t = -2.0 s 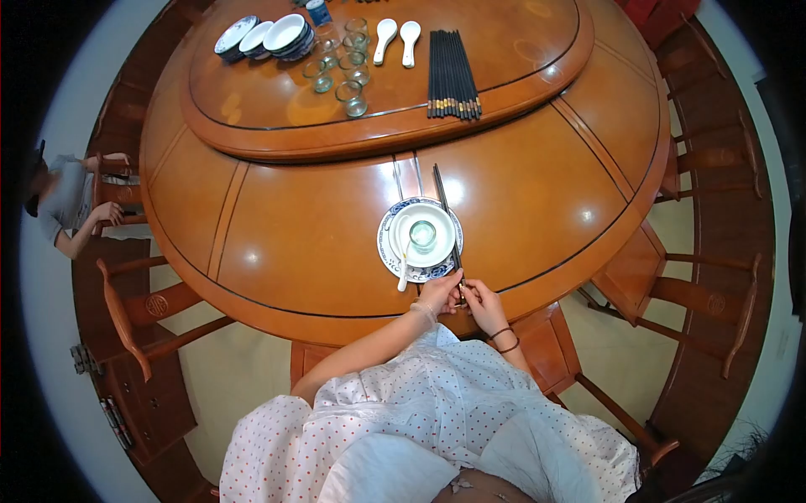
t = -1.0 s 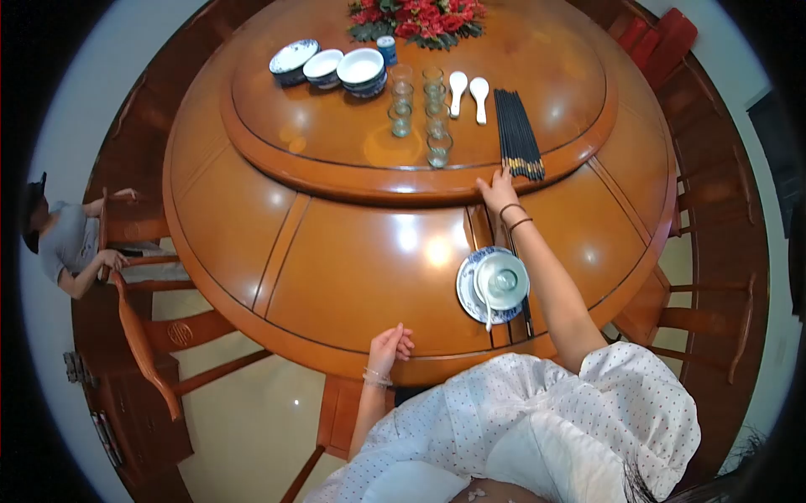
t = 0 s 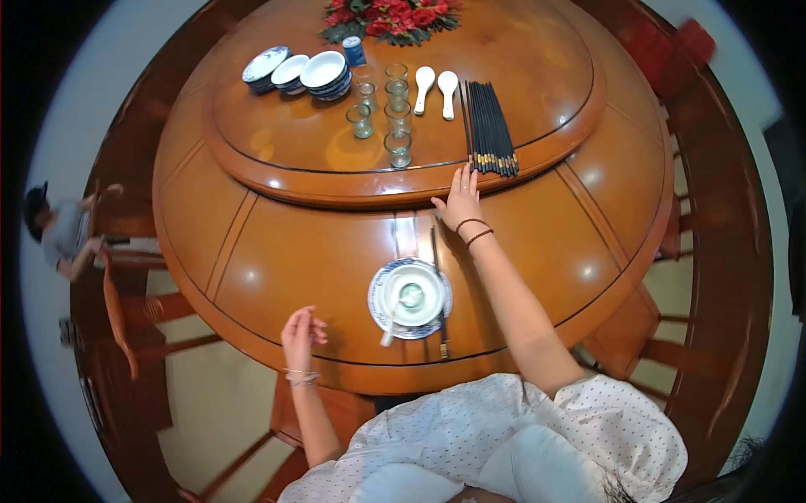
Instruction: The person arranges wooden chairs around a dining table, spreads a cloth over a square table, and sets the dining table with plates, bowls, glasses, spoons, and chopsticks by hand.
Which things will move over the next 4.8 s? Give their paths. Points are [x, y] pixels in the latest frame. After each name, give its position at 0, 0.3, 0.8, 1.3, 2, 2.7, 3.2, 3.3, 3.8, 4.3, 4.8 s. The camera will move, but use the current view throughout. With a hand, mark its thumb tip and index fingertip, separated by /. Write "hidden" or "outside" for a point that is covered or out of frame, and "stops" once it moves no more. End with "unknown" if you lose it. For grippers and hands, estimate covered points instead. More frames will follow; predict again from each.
round wooden turntable: [403, 86] [407, 86] [391, 91] [388, 101] [396, 101] [375, 131] stops
blue and white plate: [264, 63] [264, 63] [264, 63] [264, 63] [264, 63] [339, 124] [353, 129] [358, 131] [432, 213] [471, 259] [476, 267]
white bowl with blue outside: [290, 69] [290, 69] [290, 69] [290, 69] [290, 69] [290, 69] [402, 110] [405, 110] [413, 109] [463, 162] [483, 257]
left hand: [303, 311]/[312, 309] [359, 384]/[364, 377] [363, 356]/[368, 348] [394, 300]/[399, 296] [542, 227]/[542, 226] [350, 129]/[331, 144] [359, 143]/[349, 144] [363, 146]/[350, 146] [433, 239]/[409, 244] [473, 284]/[452, 286] [478, 288]/[459, 289]
right hand: [434, 199]/[461, 169] [448, 203]/[466, 172] [497, 187]/[496, 160] [525, 165]/[527, 145] [557, 143]/[555, 122] [432, 151]/[430, 138] [415, 114]/[423, 122] [419, 116]/[431, 115] [426, 112]/[429, 109] [479, 165]/[474, 155] [498, 252]/[493, 242]

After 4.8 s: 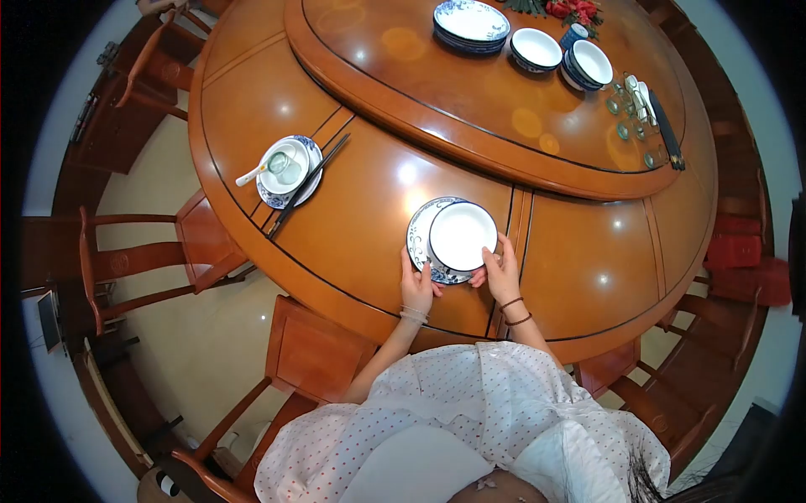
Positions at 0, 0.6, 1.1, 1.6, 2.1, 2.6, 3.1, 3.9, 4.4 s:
round wooden turntable: [491, 60] [491, 60] [491, 60] [506, 47] [517, 62] [538, 71] [525, 69] stops
blue and white plate: [447, 240] [446, 241] [465, 240] stops
small clear drinking glass: [655, 158] [655, 158] [655, 158] [655, 158] [655, 158] [655, 158] [630, 149] [606, 193] [514, 238]
white ceramic spoon: [633, 93] [633, 93] [633, 93] [633, 93] [633, 93] [633, 93] [622, 94] [634, 133] [559, 228]
left hand: [427, 265]/[408, 245] [423, 268]/[402, 250] [408, 272]/[387, 254] [433, 237]/[424, 223] [590, 180]/[586, 174] [630, 171]/[613, 141] [619, 160]/[602, 140] [600, 212]/[579, 193] [514, 253]/[498, 227]
right hand: [485, 248]/[492, 234] [469, 254]/[478, 239] [527, 214]/[539, 201] [566, 175]/[577, 155] [533, 175]/[537, 154] [643, 181]/[639, 192] [612, 110]/[613, 116] [620, 169]/[620, 169] [554, 277]/[550, 275]

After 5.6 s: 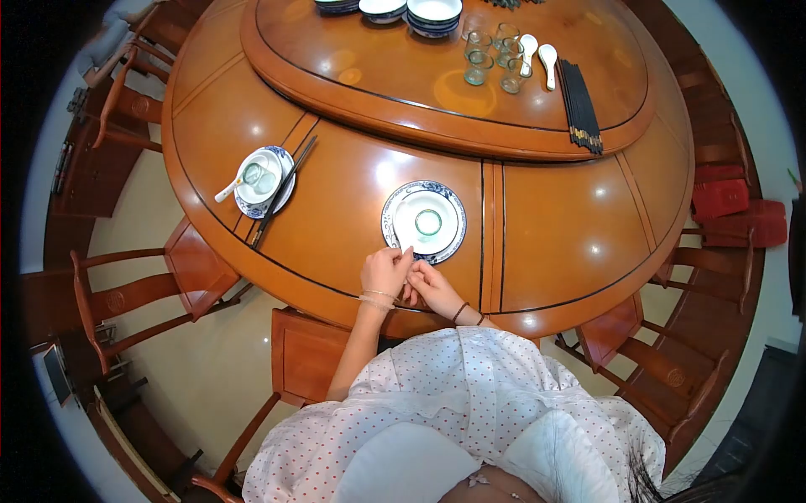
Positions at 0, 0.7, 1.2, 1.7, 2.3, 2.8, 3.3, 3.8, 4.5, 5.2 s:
round wooden turntable: [451, 53] [451, 53] [451, 53] [451, 53] [451, 53] [451, 53] [451, 53] [451, 53] [456, 42] [472, 54]
pair of black chopsticks: hidden [580, 101] [582, 100] [578, 100] [563, 158] [464, 238] [453, 236] [451, 235] [428, 229] [428, 229]
left hand: [411, 249]/[401, 263] [436, 256]/[402, 262] [557, 209]/[544, 207] [560, 177]/[556, 185] [548, 197]/[550, 205] [458, 291]/[466, 293] [444, 281]/[453, 286] [437, 283]/[445, 287] [346, 269]/[343, 258] [595, 248]/[589, 238]
right hand: [409, 274]/[407, 278] [574, 166]/[588, 152] [570, 146]/[583, 136] [566, 134]/[576, 139] [548, 211]/[558, 206] [463, 277]/[457, 283] [450, 272]/[449, 285] [475, 237]/[475, 240] [537, 140]/[525, 151] [593, 149]/[583, 163]

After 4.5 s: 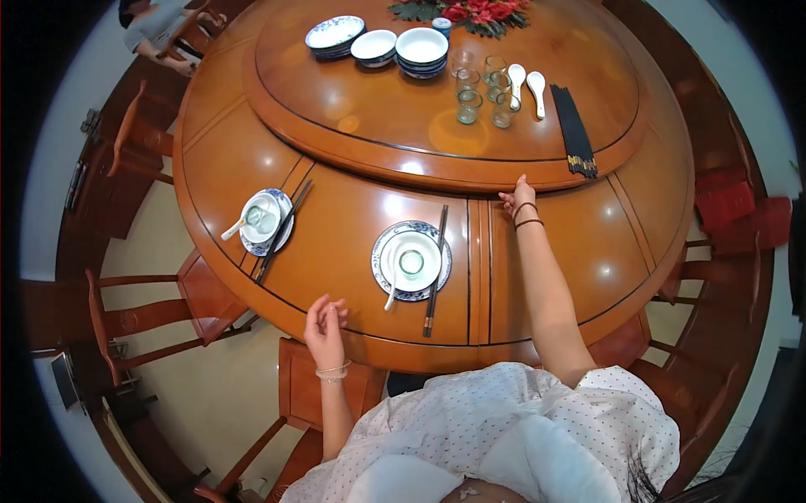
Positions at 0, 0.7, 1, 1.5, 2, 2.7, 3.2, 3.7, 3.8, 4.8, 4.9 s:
round wooden turntable: [447, 75] [467, 85] [453, 96] [430, 104] [420, 134] [420, 134] [420, 134] [420, 134] [420, 134] [420, 134] [425, 125]
blue and white plate: [335, 31] [335, 31] [335, 31] [335, 31] [400, 118] [449, 147] [484, 265] [482, 271] [480, 274] [476, 282] [476, 282]
white bowl with blue outside: [374, 45] [374, 45] [374, 45] [374, 45] [374, 45] [488, 118] [515, 218] [494, 265] [489, 270] [479, 283] [479, 283]
left hand: [333, 308]/[331, 298] [580, 280]/[574, 270] [563, 286]/[553, 278] [496, 178]/[480, 176] [429, 127]/[423, 133] [464, 165]/[448, 162] [478, 294]/[460, 294] [475, 295]/[454, 292] [473, 297]/[450, 295] [454, 309]/[439, 306] [447, 300]/[431, 297]
right hand: [524, 172]/[513, 184] [585, 174]/[576, 189] [588, 173]/[580, 188] [587, 162]/[578, 174] [525, 158]/[531, 165] [499, 125]/[503, 123] [520, 225]/[518, 220] [503, 269]/[501, 263] [499, 274]/[498, 267] [541, 226]/[540, 211] [555, 203]/[553, 186]

